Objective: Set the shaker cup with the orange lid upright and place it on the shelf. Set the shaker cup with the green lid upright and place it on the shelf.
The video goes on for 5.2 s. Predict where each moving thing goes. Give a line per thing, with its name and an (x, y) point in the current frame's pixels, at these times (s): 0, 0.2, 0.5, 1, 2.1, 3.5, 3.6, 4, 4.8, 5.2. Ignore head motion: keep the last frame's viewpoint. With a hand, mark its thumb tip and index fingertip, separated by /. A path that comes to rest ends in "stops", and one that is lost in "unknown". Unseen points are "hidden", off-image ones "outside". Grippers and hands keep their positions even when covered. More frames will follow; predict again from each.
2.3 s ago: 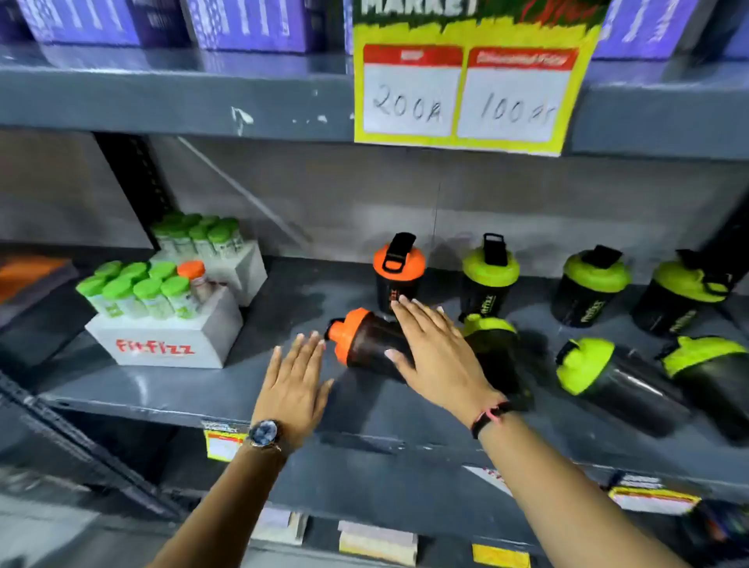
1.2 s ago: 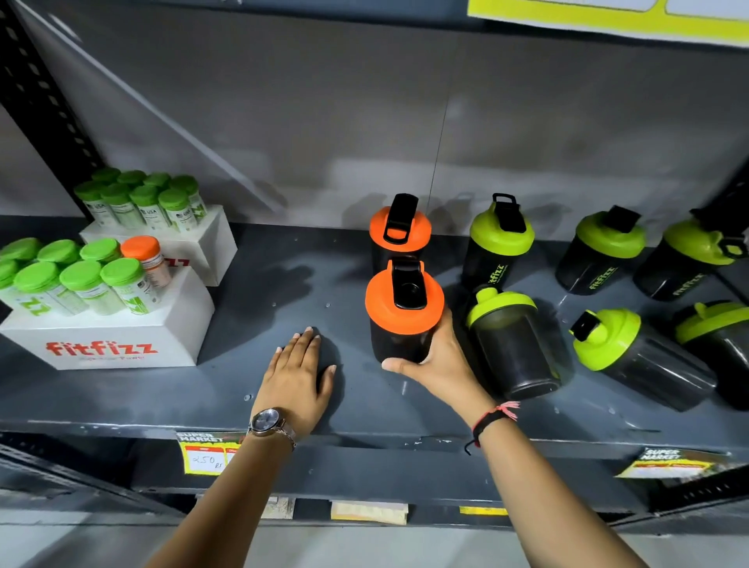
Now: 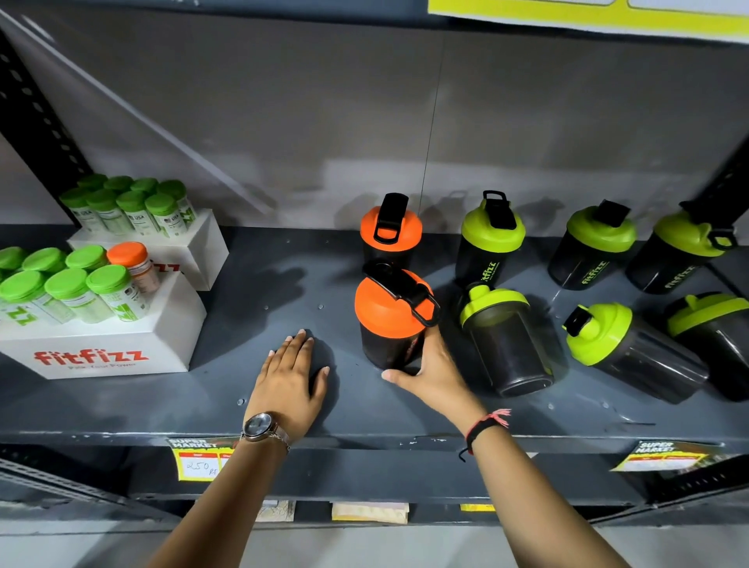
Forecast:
black shaker cup with orange lid: (394, 317) (391, 318) (391, 313) (377, 313) stops
black shaker cup with green lid: (506, 340) (506, 340) (506, 340) (504, 331) (501, 320) (499, 317) (499, 317) (506, 313) stops
black shaker cup with green lid: (635, 350) (635, 350) (635, 350) (635, 350) (635, 350) (635, 350) (635, 350) (624, 345) (620, 313) (613, 319)
left hand: (325, 365)/(307, 336) (326, 366)/(308, 337) (327, 366)/(308, 336) (429, 395)/(418, 359) (466, 385)/(443, 359) (467, 383)/(442, 354) (467, 383)/(442, 355) (539, 400)/(511, 385) (580, 381)/(540, 362) (581, 381)/(541, 363)
right hand: (381, 372)/(409, 316) (371, 371)/(407, 319) (370, 361)/(401, 319) (489, 359)/(529, 318) (488, 365)/(525, 307) (479, 363)/(508, 328) (479, 364)/(510, 328) (619, 368)/(652, 315) (610, 355)/(658, 315) (618, 369)/(650, 314)

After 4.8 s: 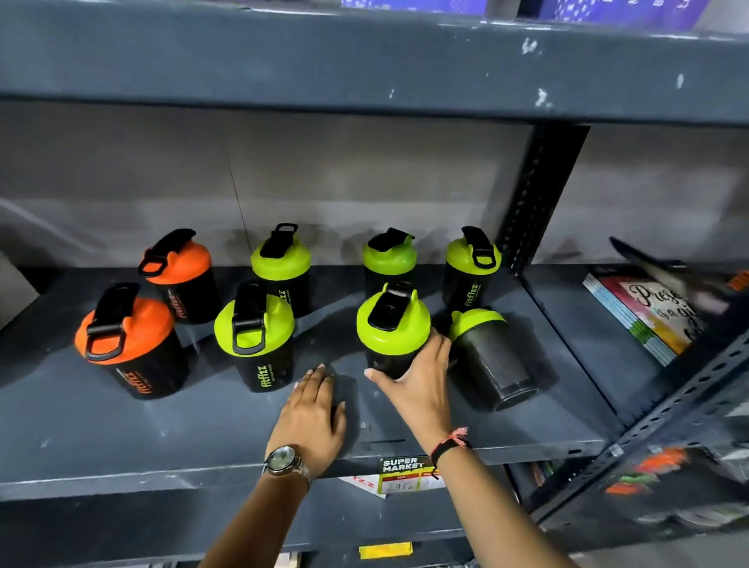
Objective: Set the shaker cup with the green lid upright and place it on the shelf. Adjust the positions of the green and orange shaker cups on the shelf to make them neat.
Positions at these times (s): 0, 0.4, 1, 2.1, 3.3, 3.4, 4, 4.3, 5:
black shaker cup with green lid: (393, 333) (395, 338) (386, 339) (376, 336) (376, 336) (376, 336) (376, 336) (376, 336) (388, 334)
black shaker cup with green lid: (491, 356) (491, 356) (491, 356) (491, 356) (507, 332) (507, 332) (499, 336) (500, 335) (505, 335)
left hand: (339, 402)/(326, 386) (340, 402)/(326, 387) (341, 400)/(328, 378) (337, 406)/(328, 391) (453, 389)/(430, 377) (453, 389)/(431, 377) (456, 388)/(432, 372) (457, 393)/(437, 379) (414, 373)/(362, 351)
right hand: (363, 374)/(416, 332) (384, 388)/(419, 332) (373, 392)/(415, 331) (366, 393)/(403, 352) (487, 380)/(520, 323) (492, 381)/(518, 322) (481, 387)/(506, 336) (484, 383)/(505, 341) (477, 375)/(515, 352)

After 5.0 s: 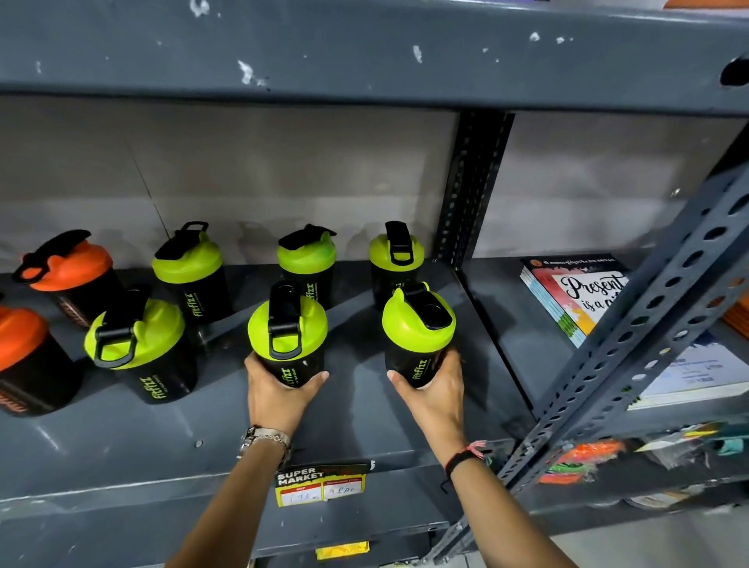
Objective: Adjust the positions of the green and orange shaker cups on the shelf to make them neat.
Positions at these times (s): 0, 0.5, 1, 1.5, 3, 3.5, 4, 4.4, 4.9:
black shaker cup with orange lid: (26, 361) (26, 361) (26, 361) (26, 361) (26, 361) (57, 355) (50, 361) (45, 364) (38, 372)
black shaker cup with green lid: (143, 348) (143, 348) (143, 348) (143, 348) (143, 348) (153, 347) (143, 364) stops
black shaker cup with green lid: (288, 338) (297, 352) stops
black shaker cup with green lid: (418, 334) (422, 350) stops
left hand: (325, 377)/(271, 356) (333, 391)/(278, 367) (328, 400)/(277, 372) (328, 399)/(277, 375) (93, 452)/(30, 436) (74, 402)/outside (71, 406)/(8, 374) (54, 408)/outside (52, 428)/outside
right hand: (390, 377)/(432, 351) (390, 393)/(440, 359) (390, 396)/(440, 364) (389, 397)/(438, 365) (175, 453)/(201, 416) (116, 391)/(191, 354) (102, 411)/(182, 377) (108, 411)/(180, 383) (108, 416)/(182, 381)

